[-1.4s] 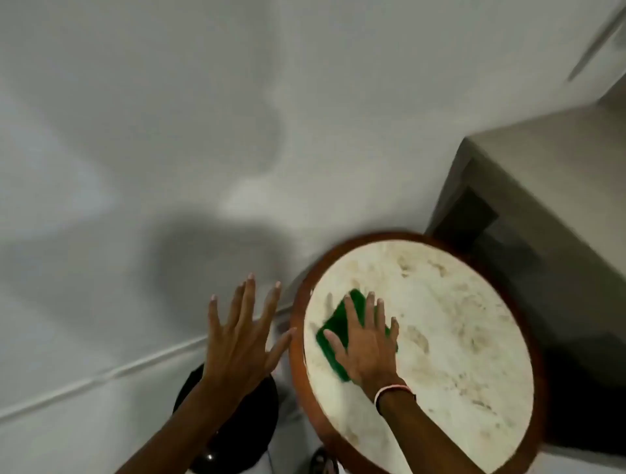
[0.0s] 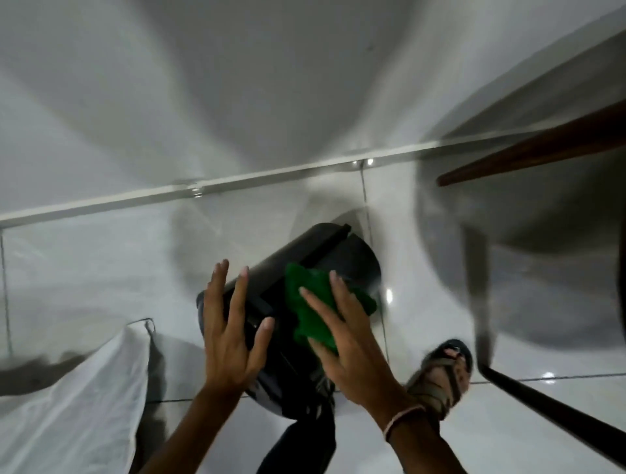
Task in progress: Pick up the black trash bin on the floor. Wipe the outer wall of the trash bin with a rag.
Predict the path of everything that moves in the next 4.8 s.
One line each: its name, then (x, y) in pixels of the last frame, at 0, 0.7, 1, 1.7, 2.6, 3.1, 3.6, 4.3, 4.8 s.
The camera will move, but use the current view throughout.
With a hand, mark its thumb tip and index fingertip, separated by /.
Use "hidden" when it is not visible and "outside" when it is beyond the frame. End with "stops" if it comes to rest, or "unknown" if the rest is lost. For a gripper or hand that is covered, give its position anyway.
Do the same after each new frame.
green rag: (323, 303) (304, 285) (345, 266) (313, 281) (348, 291) (349, 312) (328, 328) (337, 354) (359, 341)
black trash bin: (291, 315) (286, 306) (290, 305) (272, 296) (301, 320) (303, 340) (310, 371) (312, 376) (321, 378)
left hand: (267, 308)/(243, 264) (259, 291)/(243, 254) (266, 285)/(256, 253) (208, 263)/(214, 255) (308, 332)/(300, 300) (279, 328)/(236, 293) (294, 399)/(251, 345) (311, 401)/(294, 346) (336, 404)/(326, 349)
right hand: (305, 333)/(306, 286) (276, 313)/(274, 274) (323, 261)/(327, 246) (295, 288)/(299, 257) (337, 286)/(357, 255) (330, 312)/(334, 279) (302, 333)/(300, 300) (326, 364)/(325, 323) (347, 343)/(357, 305)

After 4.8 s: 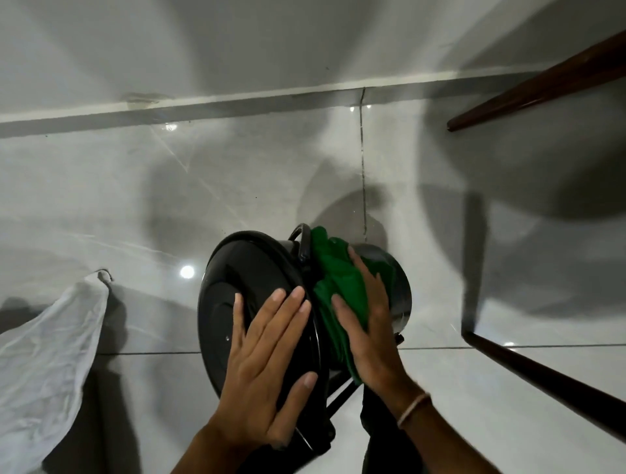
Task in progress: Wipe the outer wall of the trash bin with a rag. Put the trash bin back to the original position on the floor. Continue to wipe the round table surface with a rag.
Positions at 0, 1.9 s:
black trash bin: (295, 332) (412, 232)
left hand: (312, 360)/(303, 295) (447, 86)/(419, 52)

